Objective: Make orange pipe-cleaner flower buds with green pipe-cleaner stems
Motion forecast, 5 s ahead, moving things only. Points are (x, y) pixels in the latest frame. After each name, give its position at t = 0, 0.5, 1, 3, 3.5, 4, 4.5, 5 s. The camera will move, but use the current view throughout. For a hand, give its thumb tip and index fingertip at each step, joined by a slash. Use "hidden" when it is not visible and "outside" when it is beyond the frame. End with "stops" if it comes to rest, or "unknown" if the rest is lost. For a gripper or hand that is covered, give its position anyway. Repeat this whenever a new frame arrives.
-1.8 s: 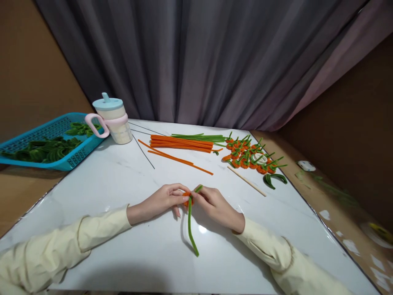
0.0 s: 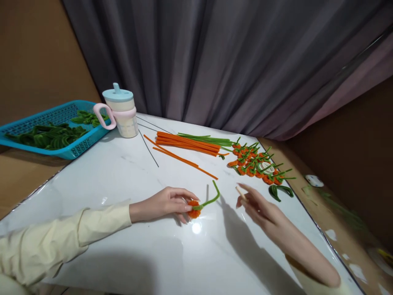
orange pipe-cleaner bud with green stem: (195, 209) (196, 214) (200, 218) (198, 215) (200, 214) (195, 209) (192, 205) (192, 207)
thin wooden stick: (244, 197) (231, 256) (223, 261) hidden (250, 247) (236, 251) (219, 244) (221, 265)
left hand: (194, 208)/(199, 202) (195, 220)/(202, 210) (198, 217)/(202, 214) (197, 211)/(202, 212) (198, 211)/(202, 208) (201, 215)/(202, 207) (195, 214)/(198, 198) (196, 215)/(199, 203)
right hand: (244, 201)/(236, 186) (222, 222)/(210, 217) (214, 219)/(205, 220) unknown

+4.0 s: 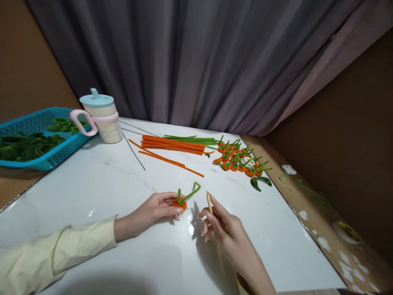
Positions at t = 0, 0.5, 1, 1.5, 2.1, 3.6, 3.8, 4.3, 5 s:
orange pipe-cleaner bud with green stem: (180, 205) (178, 202) (178, 204) (179, 206) (184, 178) (187, 173) (186, 171) (181, 176) (186, 169)
thin wooden stick: (217, 238) (201, 233) (203, 252) (206, 251) (207, 208) (215, 189) (215, 187) (211, 190) (214, 188)
left hand: (184, 210)/(187, 202) (180, 210)/(184, 195) (181, 211)/(185, 200) (180, 212)/(186, 203) (186, 183)/(187, 181) (187, 173)/(189, 174) (182, 159)/(188, 170) (183, 167)/(185, 175) (189, 169)/(192, 172)
right hand: (208, 210)/(201, 194) (190, 214)/(178, 219) (185, 213)/(174, 210) (185, 213)/(175, 213) (185, 183)/(187, 192) (195, 178)/(193, 186) (192, 174)/(195, 183) (191, 181)/(195, 191) (192, 170)/(193, 178)

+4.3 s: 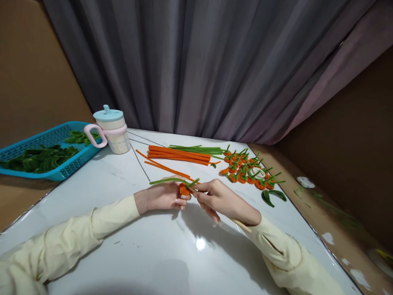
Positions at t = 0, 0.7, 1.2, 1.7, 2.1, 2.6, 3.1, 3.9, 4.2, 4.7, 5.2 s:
orange pipe-cleaner bud with green stem: (185, 189) (190, 183) (187, 180) (187, 183) (190, 185) (188, 185) (189, 203) (188, 207) (190, 211) (191, 209) (194, 204)
thin wooden stick: (216, 206) (220, 205) (217, 203) (218, 206) (223, 207) (226, 212) (206, 200) hidden hidden hidden hidden
left hand: (187, 180)/(189, 189) (193, 182)/(195, 185) (190, 179)/(193, 185) (190, 178)/(191, 189) (194, 183)/(199, 184) (191, 181)/(196, 186) (193, 197)/(197, 206) (192, 200)/(197, 208) (193, 204)/(196, 213) (193, 205)/(191, 208) (195, 204)/(198, 203)
right hand: (195, 196)/(199, 207) (195, 184)/(196, 193) (193, 185)/(191, 187) (200, 191)/(200, 199) (200, 192)/(200, 202) (206, 196)/(200, 197) (208, 203)/(205, 201) (196, 202)/(197, 208) (201, 205)/(198, 211) (199, 206)/(200, 216) (202, 207)/(201, 211)

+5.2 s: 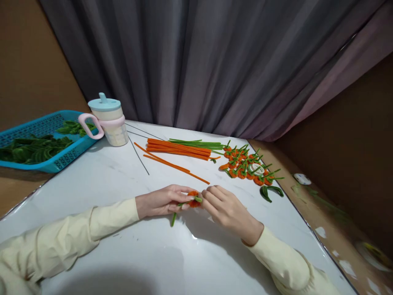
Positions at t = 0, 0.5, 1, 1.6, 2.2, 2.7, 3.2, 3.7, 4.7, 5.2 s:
left hand: (196, 199)/(199, 198) (199, 203)/(196, 205) (202, 198)/(204, 202) (198, 197)/(202, 193) (195, 204)/(206, 205) (188, 198)/(197, 196) (190, 204)/(196, 199) (202, 193)/(199, 205) (202, 196)/(204, 204) (202, 191)/(205, 200)
right hand: (203, 202)/(202, 206) (203, 205)/(203, 206) (216, 212)/(204, 210) (205, 200)/(200, 208) (211, 210)/(203, 215) (194, 212)/(194, 224) (201, 204)/(199, 218) (213, 210)/(202, 212) (204, 196)/(204, 210) (218, 194)/(206, 187)

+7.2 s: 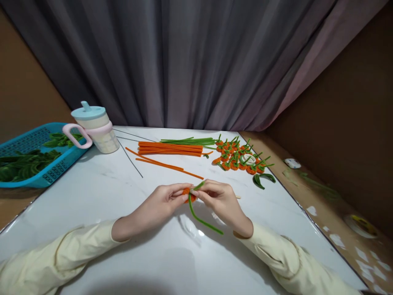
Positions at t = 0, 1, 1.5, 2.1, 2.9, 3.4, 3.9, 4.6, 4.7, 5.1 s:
orange pipe-cleaner bud with green stem: (190, 195) (191, 195) (191, 193) (193, 196) (192, 196) (190, 199) (187, 196) (183, 193) (183, 192) (187, 205)
left hand: (193, 195)/(201, 189) (191, 190)/(194, 196) (189, 189)/(192, 193) (186, 198)/(193, 197) (189, 194)/(190, 192) (190, 195)/(192, 191) (189, 196)/(193, 190) (183, 184)/(192, 185) (183, 184)/(192, 185) (190, 195)/(196, 199)
right hand: (193, 190)/(194, 198) (191, 197)/(194, 197) (194, 194)/(192, 196) (194, 196)/(193, 200) (197, 193)/(200, 191) (204, 205)/(193, 203) (207, 205)/(196, 197) (211, 185)/(195, 181) (213, 184)/(197, 179) (212, 183)/(201, 181)

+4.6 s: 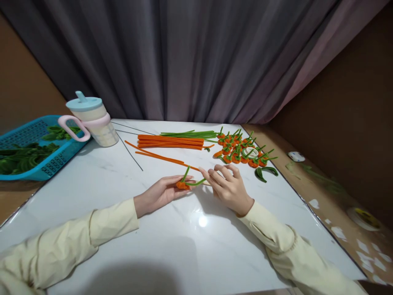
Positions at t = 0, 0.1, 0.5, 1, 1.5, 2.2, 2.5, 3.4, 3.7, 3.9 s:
orange pipe-cleaner bud with green stem: (183, 185) (184, 185) (187, 197) (191, 195) (193, 197) (190, 192) (189, 192) stops
thin wooden stick: (208, 185) (208, 185) (208, 185) hidden hidden (208, 185) (206, 183) (213, 227) (213, 231) (213, 230)
left hand: (183, 177)/(192, 177) (184, 177)/(193, 177) (190, 187)/(197, 191) (189, 193)/(197, 190) (191, 201)/(198, 191) (192, 197)/(193, 189) (192, 200)/(193, 190) (190, 199)/(192, 190) (190, 199)/(189, 196) (190, 199)/(188, 195)
right hand: (212, 178)/(196, 173) (214, 176)/(198, 172) (213, 176)/(202, 173) (207, 185)/(195, 179) (203, 185)/(199, 185) (212, 186)/(208, 181) (211, 184)/(209, 190) (194, 203)/(189, 192) (192, 202)/(186, 193) (192, 201)/(185, 194)

